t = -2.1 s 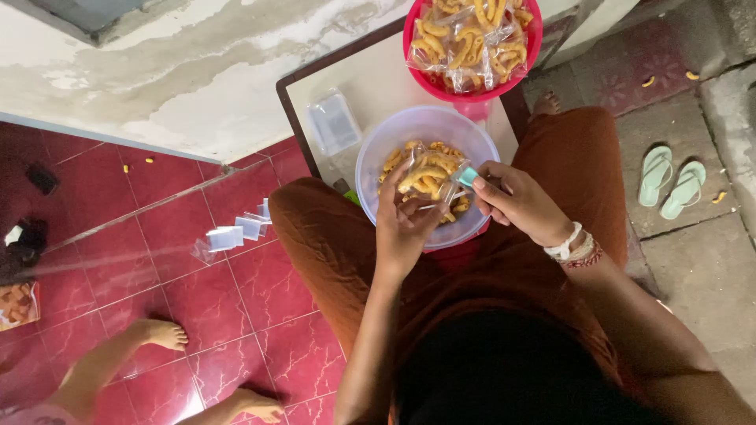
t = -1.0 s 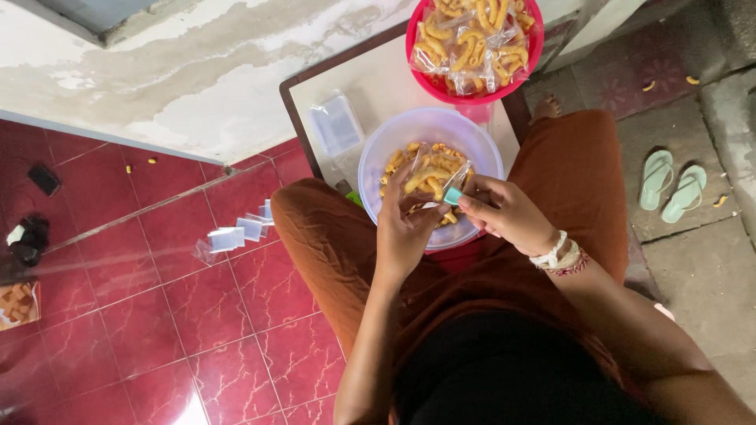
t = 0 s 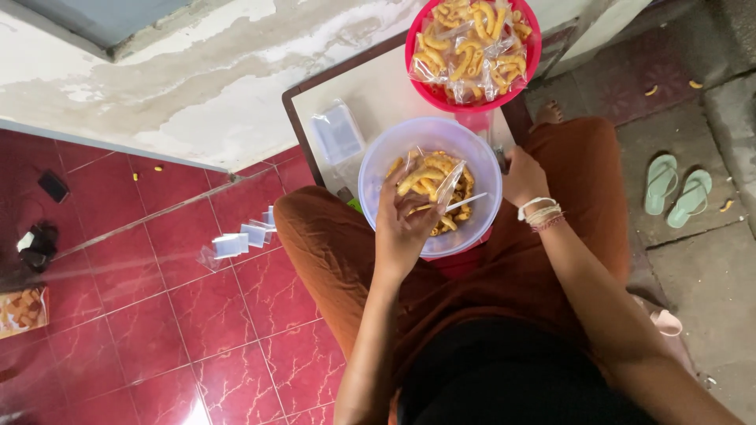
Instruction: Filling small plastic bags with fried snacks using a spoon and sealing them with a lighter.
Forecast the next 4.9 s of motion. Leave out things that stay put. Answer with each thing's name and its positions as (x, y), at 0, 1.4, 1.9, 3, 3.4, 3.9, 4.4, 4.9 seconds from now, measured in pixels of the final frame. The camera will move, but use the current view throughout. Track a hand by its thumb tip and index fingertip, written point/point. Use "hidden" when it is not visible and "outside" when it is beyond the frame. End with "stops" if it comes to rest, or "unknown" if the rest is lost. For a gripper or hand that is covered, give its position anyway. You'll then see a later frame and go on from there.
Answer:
clear plastic bag of fried snacks: (429, 181) (485, 51) (477, 35) stops
small clear plastic bag: hidden hidden hidden (517, 137) (528, 127) (421, 170) (412, 179) (411, 179)
white plastic spoon: (458, 204) (458, 204) (458, 204) (458, 204) (458, 204) (458, 204) (431, 216) (423, 205)
left hand: (442, 210)/(405, 165) (458, 60)/(481, 31) (353, 87)/(359, 65) (325, 174)/(323, 166) (380, 181)/(375, 164) (402, 180)/(400, 163) stops
right hand: (487, 165)/(504, 158) (491, 166)/(498, 155) (486, 158)/(499, 153) (516, 153)/(515, 154) (539, 161)/(540, 156) (445, 189)/(443, 178) (452, 194)/(451, 192) (451, 195)/(449, 194)

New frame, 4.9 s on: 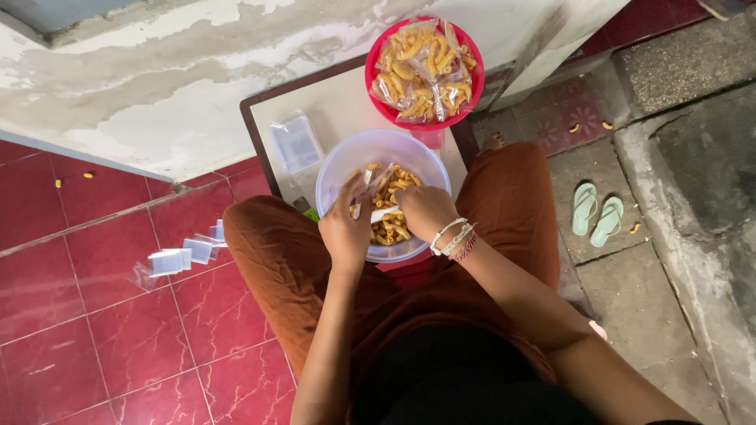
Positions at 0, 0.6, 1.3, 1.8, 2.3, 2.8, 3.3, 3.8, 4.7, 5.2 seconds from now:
small clear plastic bag: (372, 189) (376, 183) (374, 186) (372, 187) (371, 187) (373, 185) (372, 185) (351, 185) (358, 191) (374, 185)
white plastic spoon: (385, 213) (385, 190) (382, 198) (383, 209) (381, 181) (381, 197) (380, 212) (380, 221) (407, 190) (432, 150)
left hand: (368, 192)/(357, 174) (372, 188)/(359, 170) (371, 189)/(361, 171) (373, 189)/(364, 171) (373, 189)/(361, 172) (373, 189)/(362, 172) (371, 188)/(359, 170) (352, 184)/(341, 163) (350, 196)/(334, 168) (376, 202)/(360, 172)
right hand: (409, 207)/(407, 206) (404, 200)/(403, 195) (384, 184)/(388, 183) (398, 200)/(400, 202) (402, 173)/(401, 176) (377, 187)/(384, 183) (396, 203)/(391, 204) (403, 206)/(394, 209) (435, 180)/(430, 180) (477, 140)/(468, 137)

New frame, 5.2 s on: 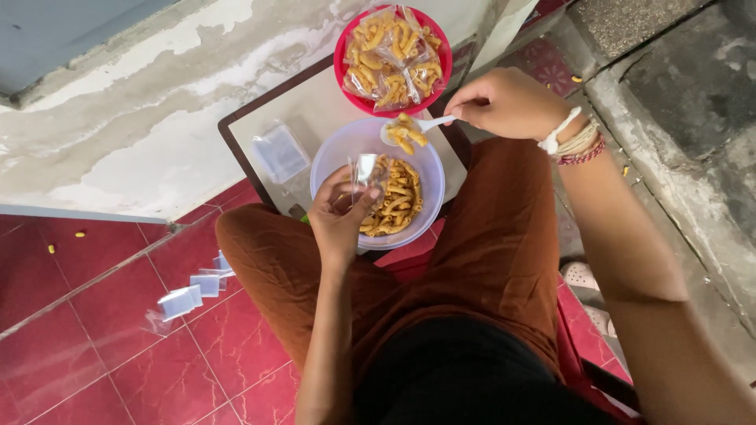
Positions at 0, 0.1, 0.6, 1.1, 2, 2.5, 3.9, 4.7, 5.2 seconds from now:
small clear plastic bag: (369, 177) (372, 175) (377, 177) (379, 174) (383, 184) (384, 187) (378, 183) stops
white plastic spoon: (418, 126) (417, 122) (403, 124) (405, 131) (412, 125) (405, 143) (397, 145) (402, 145) (401, 153)
left hand: (374, 192)/(353, 167) (378, 193)/(356, 167) (385, 194)/(364, 166) (386, 193)/(365, 162) (390, 196)/(371, 165) (390, 192)/(373, 162) (380, 184)/(374, 160) stops
right hand: (459, 114)/(449, 113) (458, 109)/(447, 105) (445, 112)/(437, 109) (446, 122)/(434, 115) (457, 113)/(447, 104) (447, 127)/(436, 121) (442, 137)/(432, 133) (458, 139)/(433, 133) (453, 144)/(431, 140)

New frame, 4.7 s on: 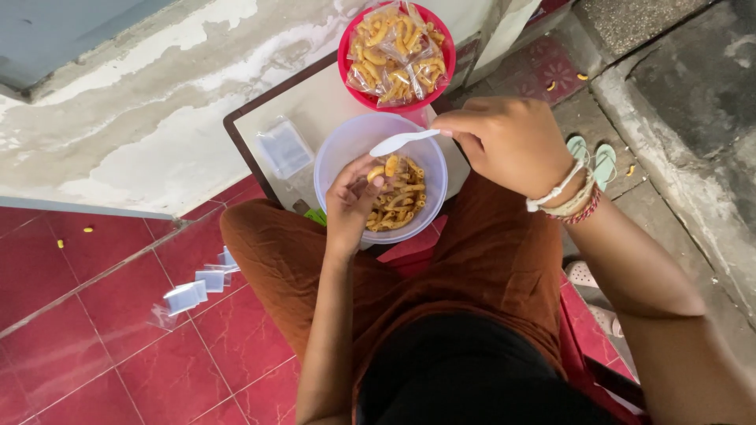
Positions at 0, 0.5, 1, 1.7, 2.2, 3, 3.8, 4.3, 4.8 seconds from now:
small clear plastic bag: (380, 179) (377, 180) (374, 170) (357, 169) (357, 170) (352, 173) (350, 175) (369, 172) (378, 175)
white plastic spoon: (403, 141) (402, 148) (412, 110) (391, 156) (392, 186) (377, 208) (405, 173) (410, 130) (378, 129)
left hand: (381, 179)/(376, 155) (382, 180)/(377, 155) (371, 178)/(366, 156) (351, 178)/(340, 156) (350, 176)/(339, 155) (348, 177)/(335, 155) (337, 176)/(327, 155) (366, 182)/(351, 157) (378, 184)/(365, 155)
right hand: (460, 134)/(435, 128) (454, 139)/(432, 135) (466, 113)/(446, 113) (412, 158)/(411, 157) (405, 178)/(404, 176) (398, 192)/(395, 193) (440, 168)/(440, 166) (456, 135)/(452, 135) (424, 142)/(421, 140)

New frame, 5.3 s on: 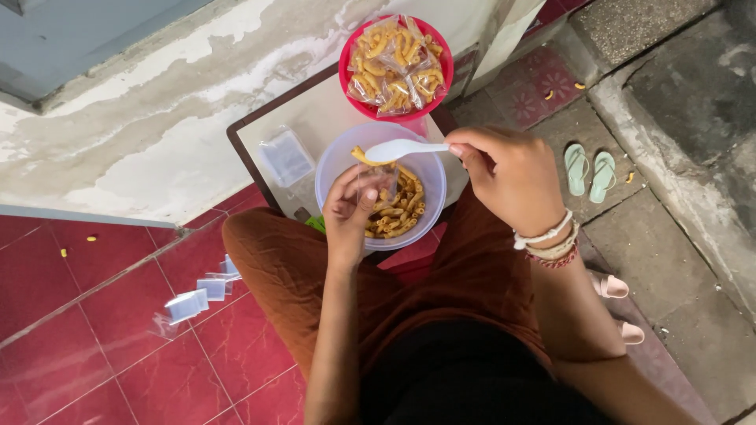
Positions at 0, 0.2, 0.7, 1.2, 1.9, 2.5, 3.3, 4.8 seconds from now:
white plastic spoon: (404, 148) (401, 154) (403, 167) (401, 169) (423, 150) (409, 145) (413, 163) (398, 194)
left hand: (374, 191)/(365, 166) (375, 190)/(366, 166) (377, 190)/(369, 165) (372, 189)/(368, 169) (359, 188)/(351, 167) (355, 187)/(350, 169) (344, 185)/(345, 170) (379, 181)/(375, 177)
right hand: (456, 147)/(452, 141) (460, 152)/(447, 147) (460, 157)/(447, 155) (455, 161)/(445, 158) (470, 151)/(468, 150) (459, 152)/(455, 144) (450, 164)/(444, 158) (389, 170)/(395, 144)

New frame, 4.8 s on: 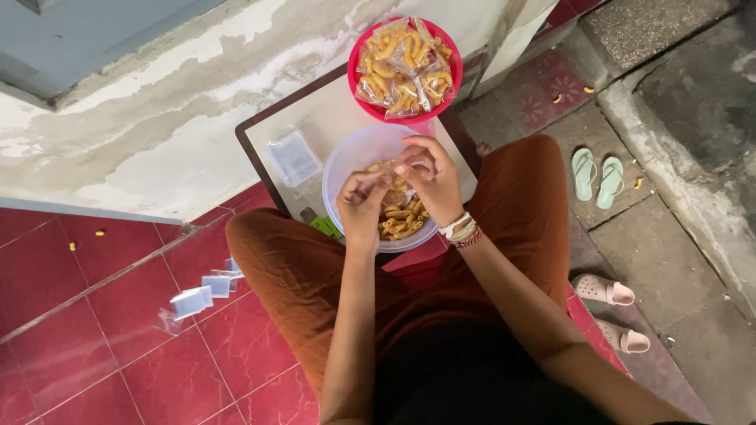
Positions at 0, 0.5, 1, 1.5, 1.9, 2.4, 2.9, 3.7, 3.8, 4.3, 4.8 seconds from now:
left hand: (386, 180)/(383, 176) (384, 181)/(379, 171) (382, 180)/(381, 174) (384, 179)/(382, 175) (374, 175)/(378, 172) (373, 175)/(377, 165) (376, 179)/(377, 172) (375, 175)/(375, 166) (374, 177)/(374, 166) (369, 182)/(370, 169) (365, 186)/(367, 175)
right hand: (397, 170)/(404, 143) (393, 186)/(392, 166) (403, 174)/(409, 168) (405, 171)/(403, 159) (407, 167)/(408, 162) (411, 167)/(403, 158) (410, 173)/(404, 162) (409, 169)/(402, 160) (409, 170)/(402, 160) (408, 175)/(400, 169) (408, 177)/(398, 170)

